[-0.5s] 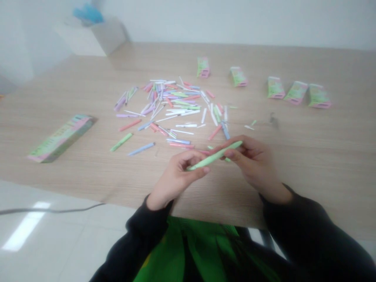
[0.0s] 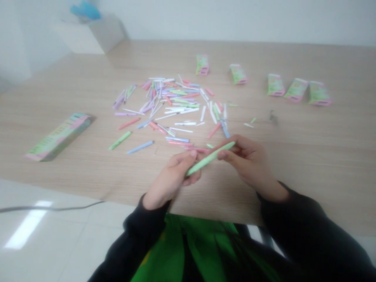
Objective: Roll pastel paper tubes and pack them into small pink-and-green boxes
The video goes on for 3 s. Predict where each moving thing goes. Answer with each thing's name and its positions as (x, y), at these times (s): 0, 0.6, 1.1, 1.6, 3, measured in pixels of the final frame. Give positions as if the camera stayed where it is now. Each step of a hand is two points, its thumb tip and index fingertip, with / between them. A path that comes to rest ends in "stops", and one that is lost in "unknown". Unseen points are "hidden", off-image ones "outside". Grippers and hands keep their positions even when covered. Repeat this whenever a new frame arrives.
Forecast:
pink-and-green box: (60, 136) (60, 136) (60, 136) (60, 136) (118, 161)
left hand: (202, 150)/(205, 165) (202, 152)/(204, 154) (199, 152)/(209, 164) (212, 165)/(208, 158) (133, 194)/(156, 149)

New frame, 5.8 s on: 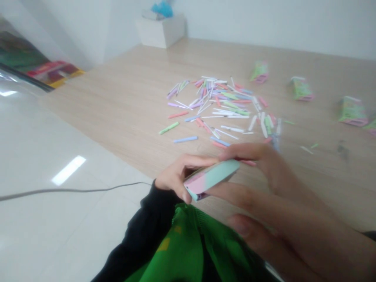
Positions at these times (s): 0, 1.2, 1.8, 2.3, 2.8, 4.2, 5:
pink-and-green box: hidden (213, 180) (254, 204) (256, 196) (256, 189) (245, 182) (247, 182)

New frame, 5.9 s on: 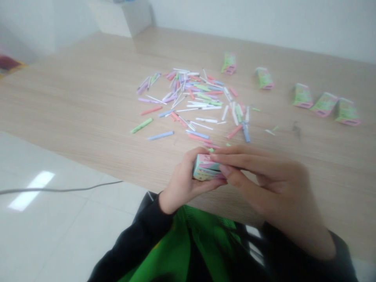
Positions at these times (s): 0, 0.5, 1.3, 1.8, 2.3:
pink-and-green box: (209, 168) (210, 168) (217, 169) stops
left hand: (225, 182)/(210, 150) (222, 184)/(218, 168) (222, 183)/(219, 172) (224, 183)/(224, 166) (225, 184)/(226, 164)
right hand: (225, 166)/(208, 164) (225, 177)/(216, 169) (227, 179)/(233, 179) (227, 180)/(235, 175) (226, 179)/(233, 175)

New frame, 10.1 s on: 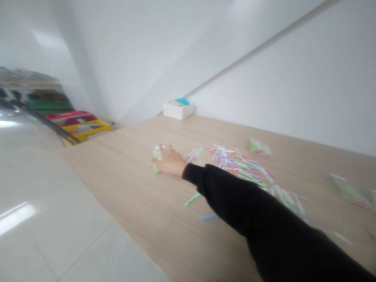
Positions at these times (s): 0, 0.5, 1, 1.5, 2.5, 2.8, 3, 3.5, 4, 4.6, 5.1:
light green pen barrel: hidden (313, 267) (313, 267) (313, 267) (313, 267) (313, 267) (313, 267) hidden hidden (334, 267) (341, 258)
small thin green stick: hidden hidden (337, 230) (337, 230) (374, 259) outside outside outside outside outside outside
right hand: (152, 161)/(158, 148) (317, 225)/(303, 222) outside (344, 236)/(328, 221) outside/(373, 265) outside outside outside outside outside outside

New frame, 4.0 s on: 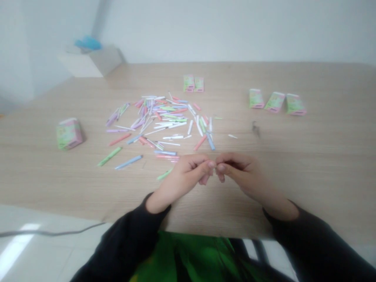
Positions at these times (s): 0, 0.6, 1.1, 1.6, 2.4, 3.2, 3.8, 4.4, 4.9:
light green pen barrel: hidden (210, 158) (192, 152) (189, 162) (190, 167) (178, 159) (181, 160) (136, 146) (141, 167)
small thin green stick: (214, 165) (235, 160) (220, 144) (212, 142) (202, 155) (199, 146) (201, 151) (203, 156) (201, 164)
left hand: (218, 158)/(206, 176) (211, 159)/(212, 158) (198, 145)/(194, 145) (197, 153)/(198, 156) (200, 165)/(203, 167) (188, 152)/(194, 151) (182, 157)/(186, 157) (143, 141)/(140, 146) (144, 167)/(142, 169)
right hand: (216, 164)/(218, 172) (238, 162)/(236, 164) (223, 142)/(217, 146) (216, 143)/(211, 145) (203, 154)/(200, 160) (203, 144)/(198, 140) (192, 162)/(188, 164) (202, 158)/(200, 153) (196, 163)/(201, 166)

